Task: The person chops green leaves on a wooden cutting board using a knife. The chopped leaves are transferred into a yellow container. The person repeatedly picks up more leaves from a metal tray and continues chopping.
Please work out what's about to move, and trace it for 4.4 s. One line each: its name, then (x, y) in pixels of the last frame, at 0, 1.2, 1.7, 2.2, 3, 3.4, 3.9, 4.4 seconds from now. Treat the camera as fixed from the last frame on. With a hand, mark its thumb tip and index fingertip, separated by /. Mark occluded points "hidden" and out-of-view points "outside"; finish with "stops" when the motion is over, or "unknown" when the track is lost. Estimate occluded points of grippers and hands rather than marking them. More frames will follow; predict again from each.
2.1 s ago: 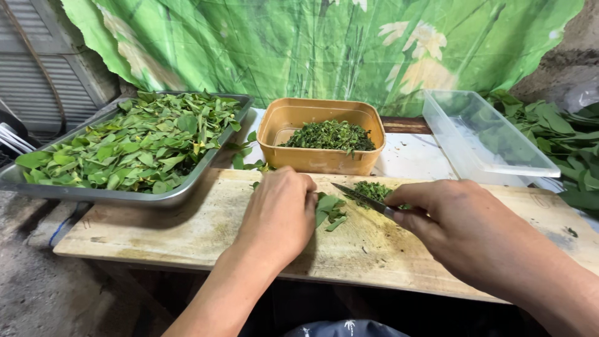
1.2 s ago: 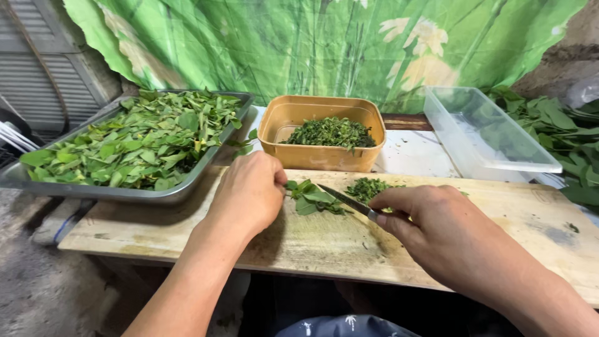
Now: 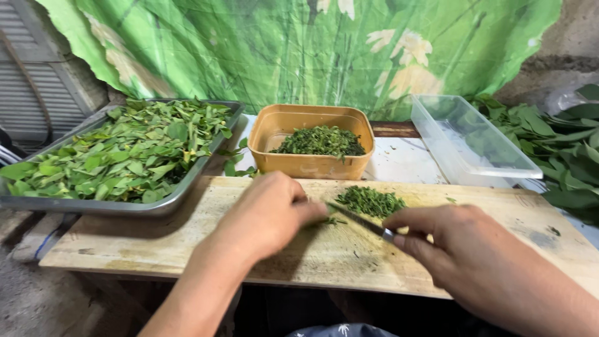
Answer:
small kitchen knife: (373, 227) (354, 226) (361, 225) (360, 225) (374, 220) (364, 220) (356, 215) (358, 216)
small bunch of green leaves: (328, 217) (332, 206) (326, 212) (334, 207) (334, 210) (334, 208) stops
left hand: (317, 216)/(303, 219) (305, 220)/(309, 214) (318, 216)/(319, 204) (320, 208)/(320, 211) (330, 212)/(333, 206) (326, 210)/(331, 208) (325, 205)/(326, 204) (323, 201)/(325, 205)
right hand: (401, 241)/(398, 235) (366, 243)/(365, 231) (380, 239)/(379, 226) (372, 235)/(371, 225) (391, 232)/(389, 221) (385, 239)/(379, 230) (365, 221)/(364, 212) (371, 237)/(382, 239)

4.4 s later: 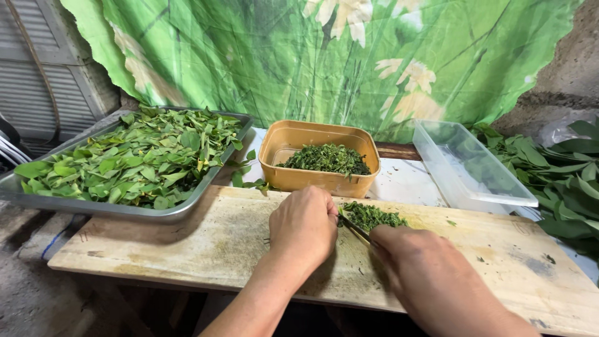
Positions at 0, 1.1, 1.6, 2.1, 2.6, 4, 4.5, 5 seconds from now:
right hand: (374, 254)/(384, 257) (376, 246)/(377, 242) (372, 263)/(382, 264) (377, 244)/(373, 236) (367, 263)/(376, 258) (376, 240)/(377, 231) (368, 250)/(369, 244) (368, 246)/(370, 246)

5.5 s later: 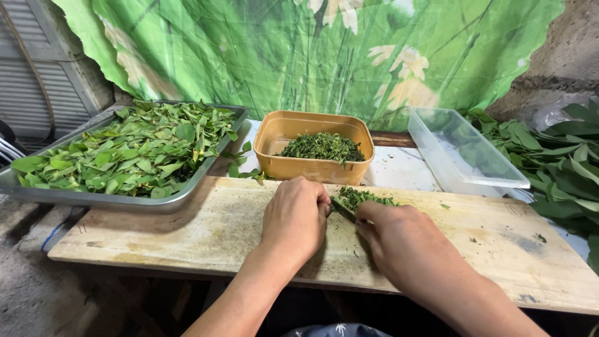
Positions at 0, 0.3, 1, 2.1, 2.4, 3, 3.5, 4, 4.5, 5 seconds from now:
right hand: (354, 222)/(357, 217) (368, 228)/(370, 221) (360, 227)/(362, 229) (364, 223)/(363, 215) (359, 236)/(370, 237) (364, 223)/(361, 219) (356, 232)/(355, 227) (368, 229)/(372, 232) (351, 227)/(353, 219) (364, 230)/(365, 229)

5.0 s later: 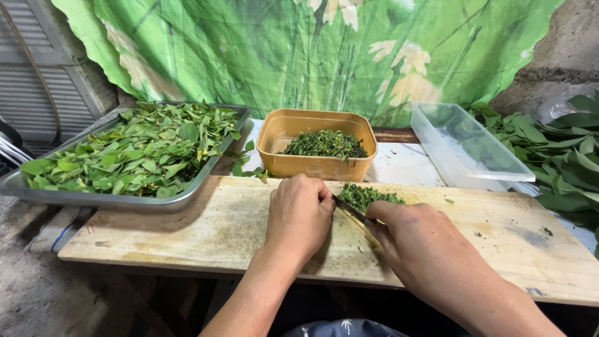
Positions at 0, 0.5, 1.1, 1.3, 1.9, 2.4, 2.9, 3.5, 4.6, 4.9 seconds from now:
left hand: (326, 201)/(328, 208) (331, 202)/(328, 202) (324, 202)/(323, 207) (325, 206)/(325, 207) (317, 209)/(318, 216) (327, 205)/(326, 206) (325, 212)/(319, 216) stops
right hand: (368, 228)/(369, 227) (365, 221)/(368, 215) (357, 230)/(366, 228) (356, 223)/(357, 216) (355, 238)/(358, 233) (367, 223)/(370, 224) (360, 235)/(363, 233) (363, 225)/(363, 222) (360, 235)/(366, 236) (354, 234)/(362, 236)

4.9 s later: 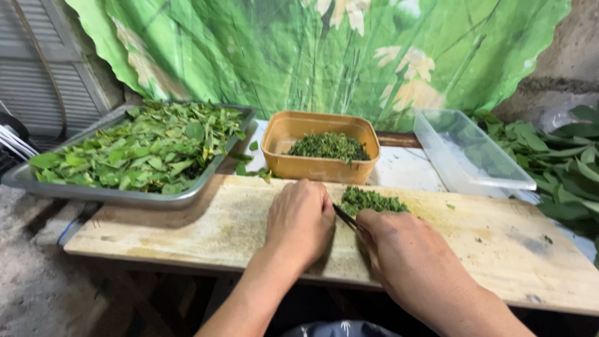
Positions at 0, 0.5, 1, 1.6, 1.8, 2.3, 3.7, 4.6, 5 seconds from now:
small kitchen knife: (351, 221) (353, 224) (351, 222) (347, 226) (354, 222) (405, 202) (364, 221) (353, 151) (329, 123)
pile of chopped leaves: (372, 201) (372, 201) (372, 201) (372, 201) (372, 201) (372, 201) (347, 203) (335, 148) (297, 137)
left hand: (325, 207)/(323, 214) (321, 210)/(318, 214) (323, 217)/(321, 220) (319, 212)/(317, 217) (327, 204)/(326, 209) (330, 200)/(323, 198) (336, 210)/(338, 205) (321, 152)/(309, 136) (298, 121)/(293, 110)
right hand: (355, 233)/(363, 234) (366, 236)/(364, 234) (359, 234)/(365, 235) (362, 243)/(364, 240) (360, 233)/(363, 233) (422, 216)/(419, 212) (380, 230)/(372, 234) (360, 152)/(359, 152) (343, 126)/(336, 128)

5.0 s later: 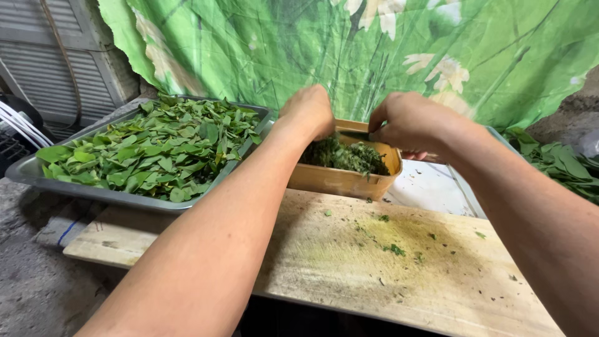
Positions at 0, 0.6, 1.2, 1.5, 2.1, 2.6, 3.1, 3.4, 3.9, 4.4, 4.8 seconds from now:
small kitchen knife: (361, 135) (374, 145) (389, 158) (401, 187) hidden hidden hidden hidden hidden hidden hidden
handful of whole green leaves: hidden hidden hidden hidden hidden hidden hidden hidden (193, 147) (186, 119) (182, 138)
left hand: (325, 129)/(321, 117) (333, 168)/(326, 155) (365, 168)/(346, 160) (358, 170)/(352, 168) (295, 161)/(293, 165) (198, 137)/(183, 121) (185, 153)/(175, 126) (174, 160)/(169, 136) (171, 157)/(168, 138) (176, 137)/(172, 124) (157, 151)/(159, 137)
right hand: (378, 139)/(369, 141) (383, 171)/(374, 173) (403, 167)/(404, 162) (418, 205)/(412, 188) (329, 220)/(332, 199) (198, 135)/(221, 117) (193, 150)/(205, 128) (198, 165)/(197, 140) (203, 165)/(194, 138) (201, 136)/(197, 123) (197, 151)/(187, 138)

